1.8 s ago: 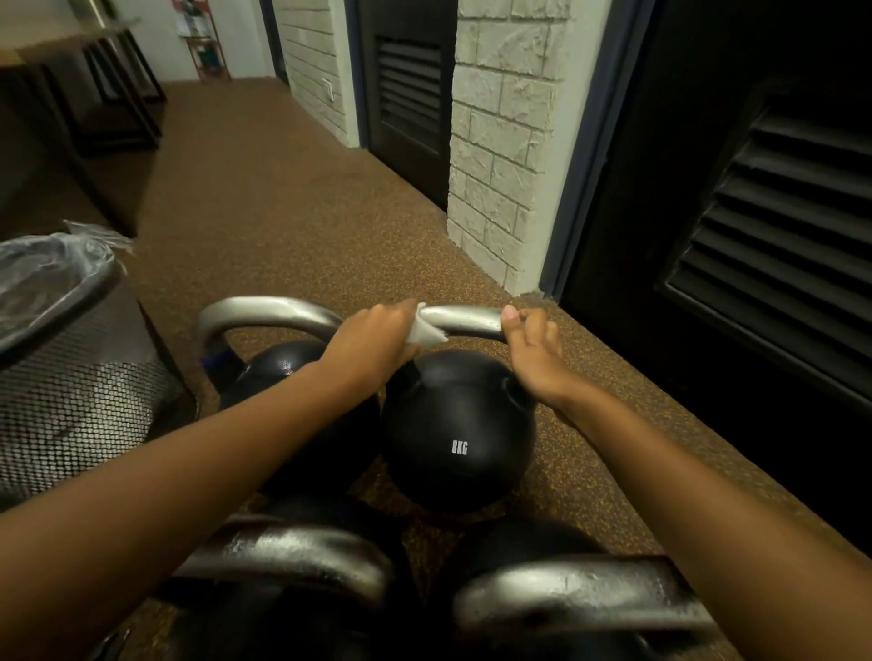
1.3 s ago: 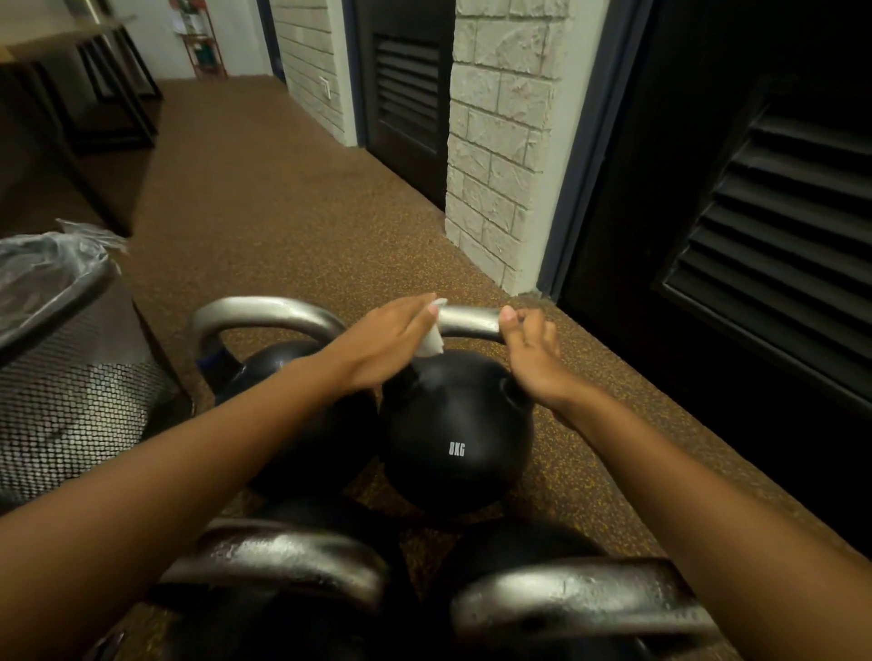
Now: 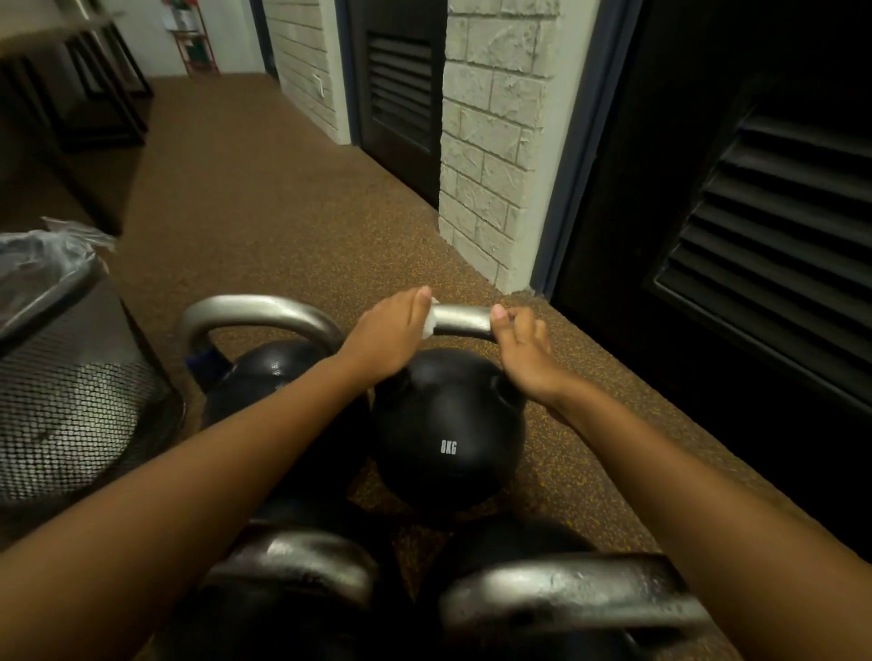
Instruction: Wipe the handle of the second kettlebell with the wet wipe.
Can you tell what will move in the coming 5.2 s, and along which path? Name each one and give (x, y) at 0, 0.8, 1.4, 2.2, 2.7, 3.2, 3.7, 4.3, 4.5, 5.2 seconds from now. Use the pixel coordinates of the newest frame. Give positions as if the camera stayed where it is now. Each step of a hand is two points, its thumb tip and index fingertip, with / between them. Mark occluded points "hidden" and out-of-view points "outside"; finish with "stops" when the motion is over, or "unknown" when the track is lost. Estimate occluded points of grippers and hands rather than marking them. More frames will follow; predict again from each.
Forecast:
white wet wipe: (429, 320) (417, 334) (495, 297) (439, 314) (475, 323) (508, 331) (486, 333) (460, 323) stops
left hand: (428, 285)/(430, 317) (410, 288)/(410, 312) (486, 290)/(470, 261) (425, 286)/(431, 312) (425, 288)/(430, 312) (422, 302)/(421, 304) (423, 304)/(421, 304) (422, 295)/(423, 310) (424, 303)/(422, 306) (423, 303)/(421, 302)
right hand: (495, 305)/(495, 314) (495, 307)/(493, 313) (498, 294)/(498, 282) (453, 311)/(441, 310) (467, 292)/(469, 317) (523, 309)/(500, 313) (475, 293)/(473, 319) (466, 327)/(453, 287) (475, 342)/(471, 307) (477, 341)/(467, 313)

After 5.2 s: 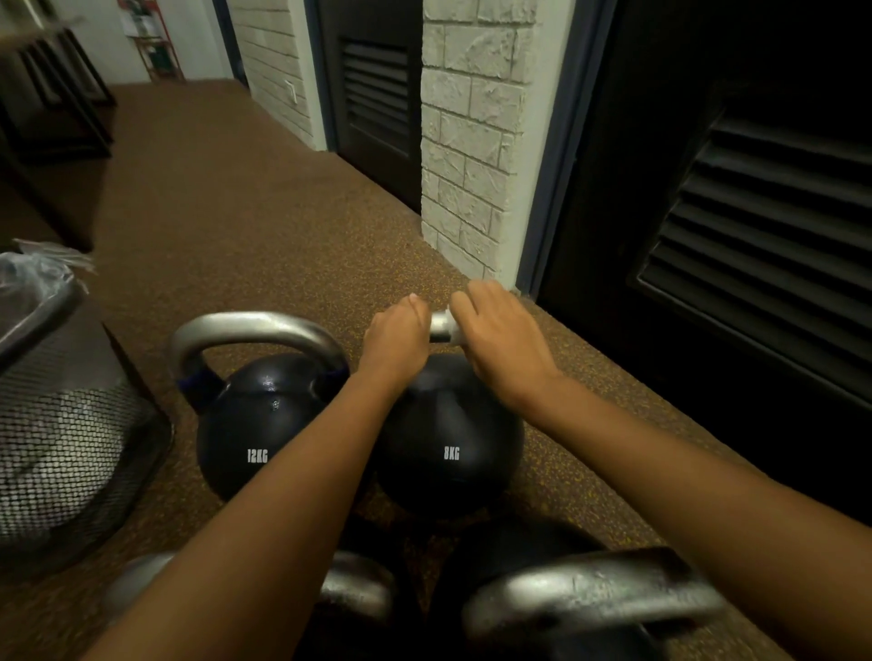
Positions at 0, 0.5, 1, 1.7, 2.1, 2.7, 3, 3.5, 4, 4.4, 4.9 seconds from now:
white wet wipe: (454, 327) (522, 351) (518, 349) (509, 351) (506, 349) (496, 331) (446, 323) (458, 323) (488, 318) (494, 341) (498, 332)
right hand: (475, 347)/(464, 320) (506, 361)/(517, 331) (507, 358)/(511, 318) (517, 283)/(486, 347) (530, 287)/(490, 351) (503, 334)/(486, 297) (460, 340)/(444, 298) (470, 339)/(469, 317) (487, 294)/(477, 325) (480, 292)/(479, 336) (503, 322)/(479, 303)

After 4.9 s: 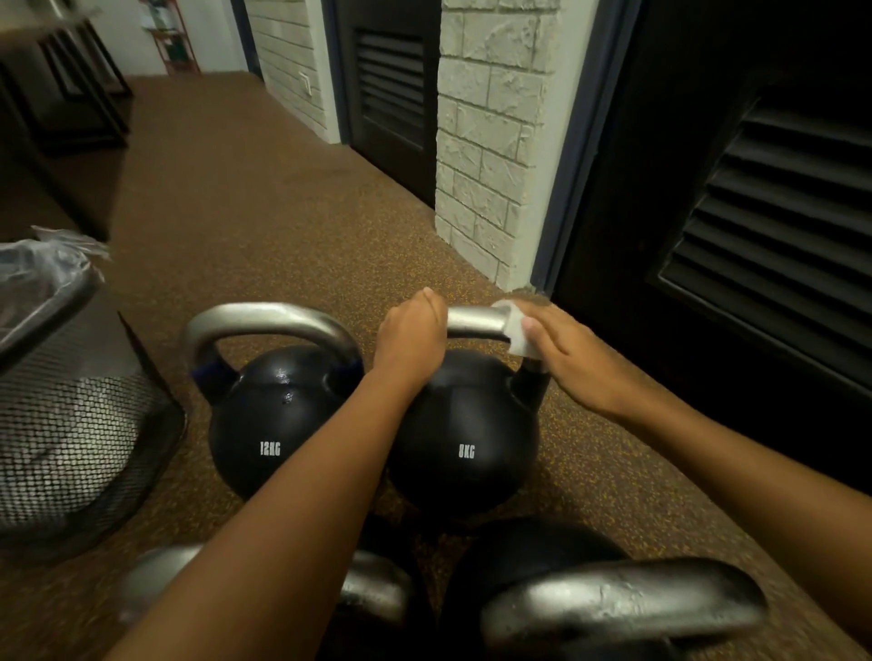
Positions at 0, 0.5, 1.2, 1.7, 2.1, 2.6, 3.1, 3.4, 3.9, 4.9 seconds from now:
white wet wipe: (518, 328) (531, 352) (523, 365) (527, 341) (471, 325) (455, 325) (545, 333) (511, 326) (542, 349) (472, 322)
left hand: (430, 308)/(427, 300) (426, 300)/(425, 302) (428, 300)/(429, 311) (427, 301)/(428, 306) (428, 299)/(432, 309) (425, 293)/(429, 310) (422, 295)/(430, 311) (421, 296)/(425, 307) (426, 293)/(427, 307) (425, 289)/(430, 312)
right hand: (524, 318)/(499, 298) (528, 356)/(549, 338) (515, 351)/(548, 345) (517, 348)/(536, 331) (482, 339)/(484, 321) (453, 337)/(448, 306) (540, 314)/(516, 329) (512, 292)/(500, 330) (549, 330)/(529, 329) (469, 338)/(469, 299)

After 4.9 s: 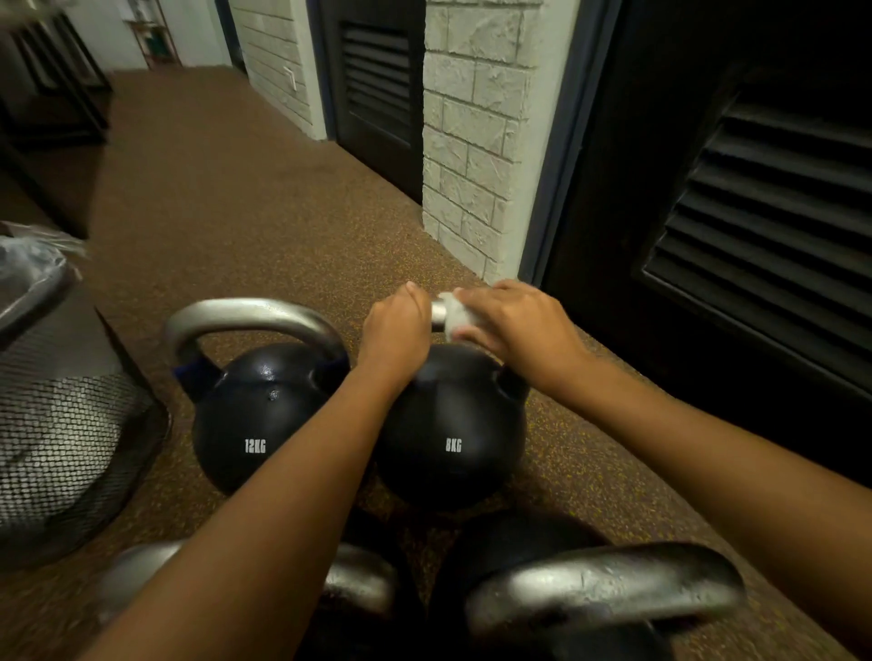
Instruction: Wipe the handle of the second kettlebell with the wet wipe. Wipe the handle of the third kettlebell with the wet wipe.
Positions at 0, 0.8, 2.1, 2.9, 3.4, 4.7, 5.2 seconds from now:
white wet wipe: (458, 316) (502, 326) (434, 324) (66, 571) (98, 597) (129, 585) (138, 580)
left hand: (410, 284)/(417, 307) (408, 287)/(416, 306) (396, 275)/(409, 312) (45, 583)/(91, 585) (62, 625)/(90, 553) (155, 605)/(126, 537) (107, 570)/(171, 549)
right hand: (455, 332)/(455, 293) (508, 286)/(485, 316) (434, 320)/(438, 275) (187, 575)/(228, 496) (199, 581)/(251, 492) (216, 568)/(251, 504) (223, 567)/(250, 505)

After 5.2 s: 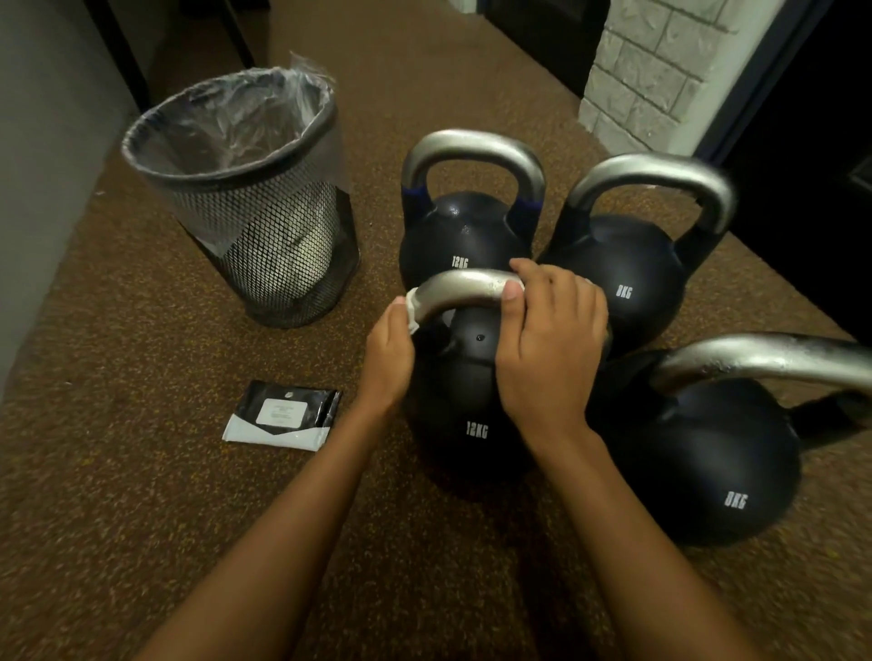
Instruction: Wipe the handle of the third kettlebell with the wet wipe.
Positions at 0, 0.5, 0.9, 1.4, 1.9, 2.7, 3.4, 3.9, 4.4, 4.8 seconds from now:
white wet wipe: (413, 312) (443, 308) (436, 302) (442, 285) (449, 284) (498, 274) (446, 280) (432, 285) (454, 303) (477, 272)
left hand: (399, 299)/(430, 300) (418, 272)/(451, 281) (412, 276)/(446, 275) (420, 271)/(445, 274) (419, 271)/(447, 271) (480, 275)/(493, 253) (427, 272)/(452, 260) (417, 266)/(452, 279) (449, 253)/(465, 289) (464, 251)/(483, 278)
right hand: (520, 281)/(520, 260) (517, 281)/(518, 261) (518, 281)/(518, 263) (519, 281)/(519, 263) (520, 281)/(520, 260) (522, 282)/(518, 267) (529, 283)/(525, 255) (550, 293)/(548, 267) stops

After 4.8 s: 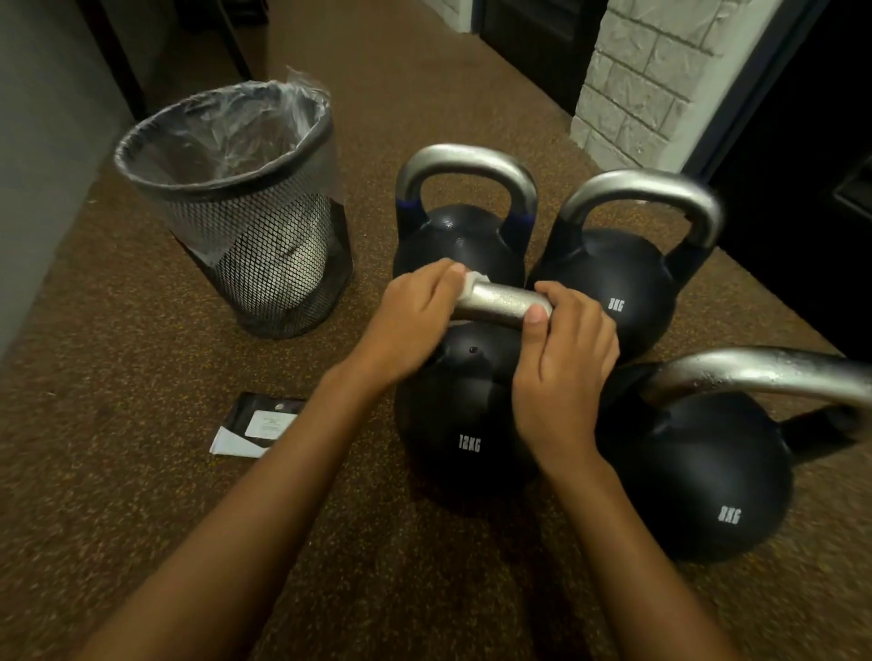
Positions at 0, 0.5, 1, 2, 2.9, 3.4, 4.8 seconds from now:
white wet wipe: (470, 285) (488, 281) (437, 294) (431, 307) (492, 298) (494, 297) (465, 292)
left hand: (457, 264)/(476, 291) (480, 294)/(495, 264) (439, 318)/(436, 268) (422, 300)/(434, 273) (482, 287)/(497, 272) (492, 266)/(496, 301) (453, 289)/(471, 262)

